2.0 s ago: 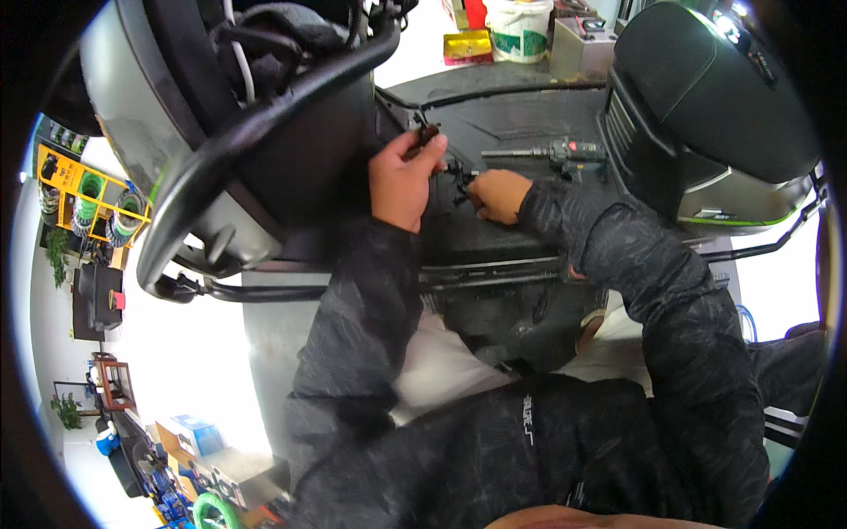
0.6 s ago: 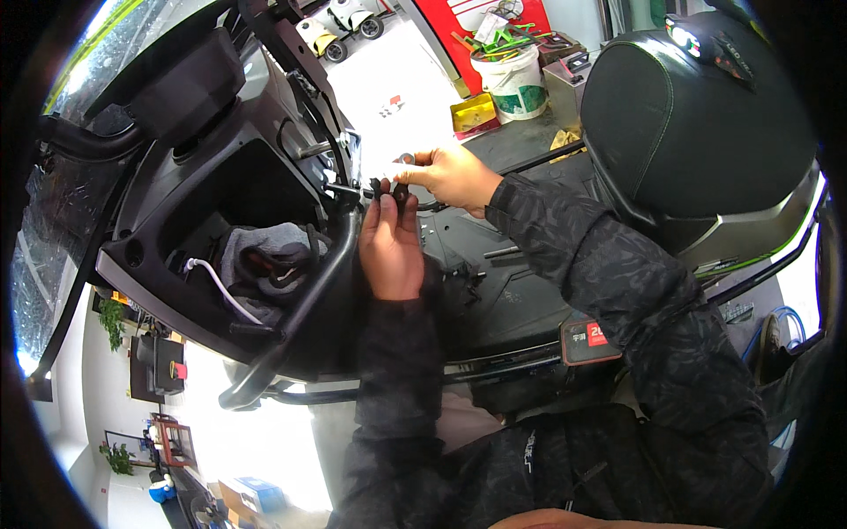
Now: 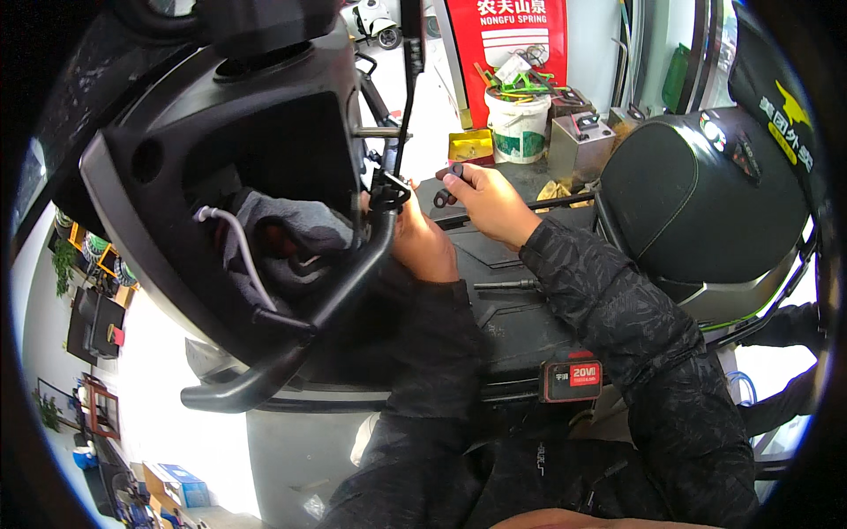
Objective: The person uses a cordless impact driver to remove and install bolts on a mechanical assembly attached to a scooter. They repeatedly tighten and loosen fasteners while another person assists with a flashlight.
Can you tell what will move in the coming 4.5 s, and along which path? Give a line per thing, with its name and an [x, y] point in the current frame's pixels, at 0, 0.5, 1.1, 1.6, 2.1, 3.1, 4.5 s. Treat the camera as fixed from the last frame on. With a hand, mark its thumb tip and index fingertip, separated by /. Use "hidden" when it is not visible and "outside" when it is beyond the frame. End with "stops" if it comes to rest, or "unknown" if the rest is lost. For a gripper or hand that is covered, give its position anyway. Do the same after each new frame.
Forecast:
black clamp plate with bolt: [447, 185] hidden hidden hidden [403, 165] hidden [393, 167]
left hand: [399, 188]/[393, 182] [406, 198]/[410, 171] [412, 200]/[422, 176] [400, 192]/[406, 173] [388, 185]/[398, 156] [384, 181]/[390, 158] [378, 183]/[399, 166]
right hand: [445, 181]/[445, 191] [423, 163]/[425, 154] [419, 172]/[419, 164] [410, 161]/[419, 160] [409, 155]/[413, 138] [406, 164]/[407, 148] [400, 180]/[400, 167]

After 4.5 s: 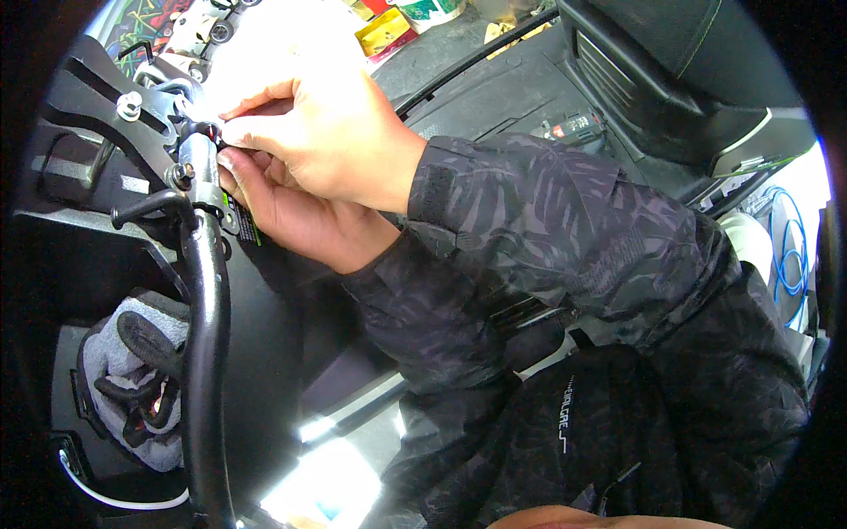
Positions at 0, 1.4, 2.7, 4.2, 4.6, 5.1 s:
black clamp plate with bolt: [220, 132] [267, 90] hidden [248, 141] [263, 144] [271, 137]
left hand: [225, 162]/[233, 121] [267, 144]/[274, 103] [259, 150]/[268, 118] [233, 164]/[246, 111] [235, 161]/[247, 116] [241, 155]/[249, 111]
right hand: [238, 141]/[233, 122] [267, 124]/[265, 94] [262, 115]/[284, 130] [253, 137]/[228, 116] [237, 132]/[257, 139] [240, 124]/[261, 134]

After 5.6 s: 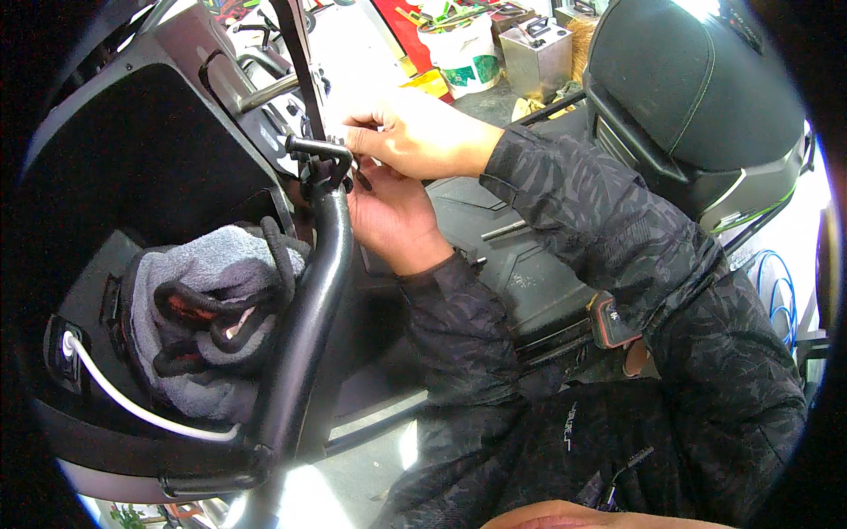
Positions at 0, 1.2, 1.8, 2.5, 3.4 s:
black clamp plate with bolt: [357, 164] [351, 155] [349, 156] [331, 131] hidden
left hand: [327, 163]/[339, 134] [330, 155]/[354, 122] [325, 163]/[355, 127] [331, 144]/[345, 107] [325, 158]/[345, 107]
right hand: [342, 142]/[346, 141] [369, 181]/[363, 147] [359, 173]/[356, 147] [339, 136]/[340, 117] [349, 123]/[349, 118]

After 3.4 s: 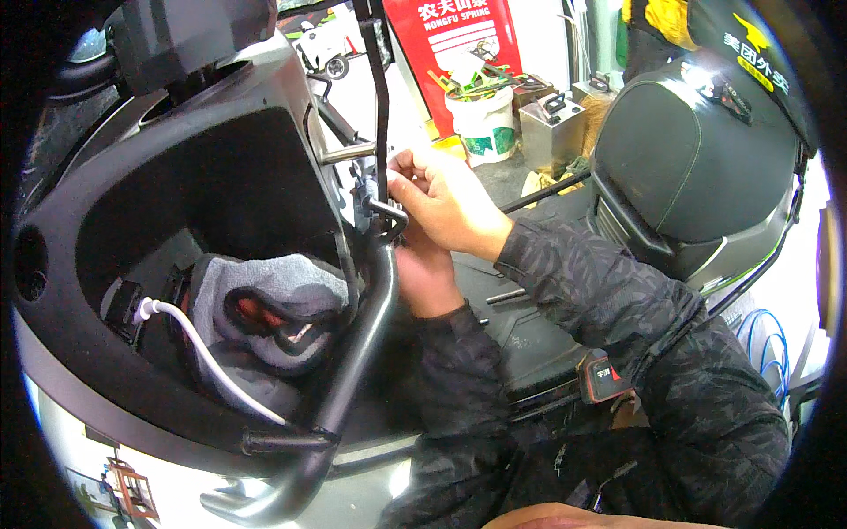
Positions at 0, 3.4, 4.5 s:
left hand: [368, 211]/[390, 169] [365, 219]/[361, 204] [367, 208]/[386, 177]

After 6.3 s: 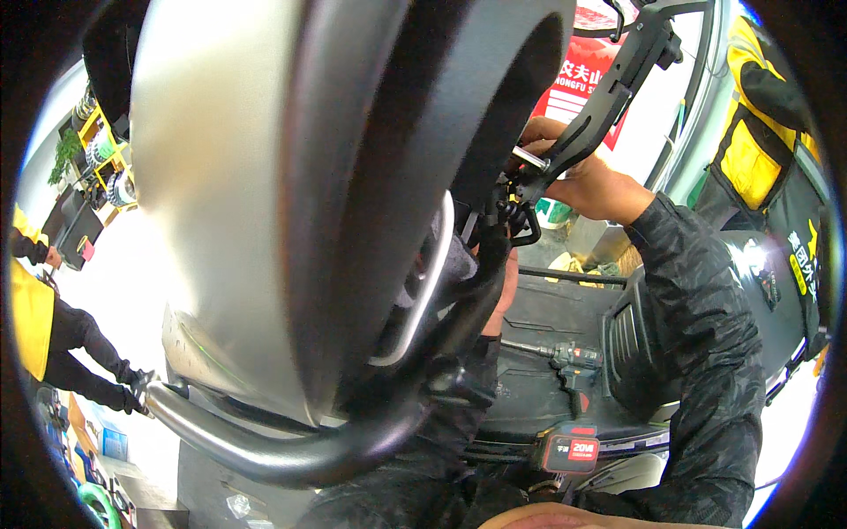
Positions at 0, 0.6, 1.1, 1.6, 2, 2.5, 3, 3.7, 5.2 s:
left hand: [476, 224]/[478, 196] [460, 218]/[471, 197] [484, 232]/[457, 216] [489, 212]/[499, 203] [503, 207]/[489, 191] [484, 192]/[482, 179] [476, 178]/[475, 173] [461, 171]/[478, 168] [473, 194]/[485, 185]
right hand: [525, 192]/[515, 161] [504, 183]/[503, 158] [501, 187]/[491, 155] [507, 185]/[499, 155] [520, 186]/[506, 152] [529, 192]/[516, 153] [542, 296]/[549, 279] [464, 375]/[455, 356] [529, 186]/[517, 185]

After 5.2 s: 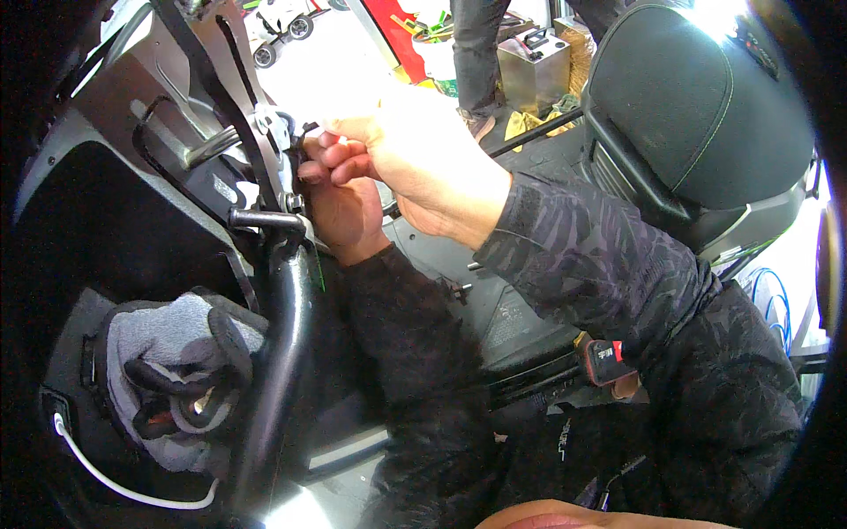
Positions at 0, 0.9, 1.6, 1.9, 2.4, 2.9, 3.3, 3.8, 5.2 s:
left hand: [295, 173]/[308, 148] [295, 184]/[324, 160] [295, 168]/[314, 155] [307, 175]/[317, 145] [306, 165]/[334, 174] [296, 184]/[317, 136] [284, 194]/[311, 136] [293, 187]/[306, 162] [295, 191]/[329, 143]
right hand: [321, 123]/[316, 130] [321, 122]/[323, 142] [328, 149]/[322, 165] [327, 138]/[320, 154] [321, 123]/[324, 145] [319, 147]/[323, 124] [297, 180]/[308, 156] [313, 123]/[300, 139] [320, 126]/[322, 136]

